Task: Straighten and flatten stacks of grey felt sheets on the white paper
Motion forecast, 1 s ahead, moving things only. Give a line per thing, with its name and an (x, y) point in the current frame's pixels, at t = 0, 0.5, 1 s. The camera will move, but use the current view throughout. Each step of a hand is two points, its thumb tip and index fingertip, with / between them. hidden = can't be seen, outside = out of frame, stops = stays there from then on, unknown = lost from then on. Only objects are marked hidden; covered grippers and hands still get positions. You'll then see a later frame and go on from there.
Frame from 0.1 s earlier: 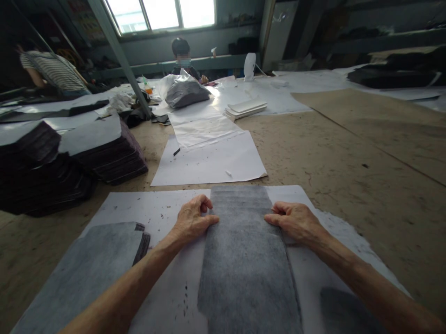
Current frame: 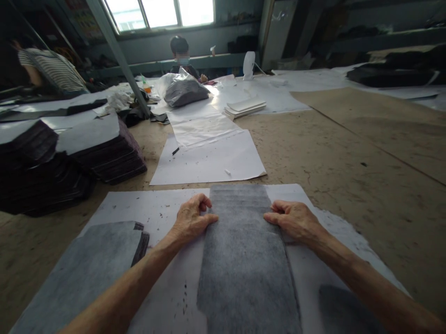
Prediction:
left hand: (214, 216)/(210, 208) (215, 225)/(215, 216) (213, 224)/(204, 230)
right hand: (266, 214)/(274, 219) (267, 229)/(268, 221) (268, 226)/(281, 236)

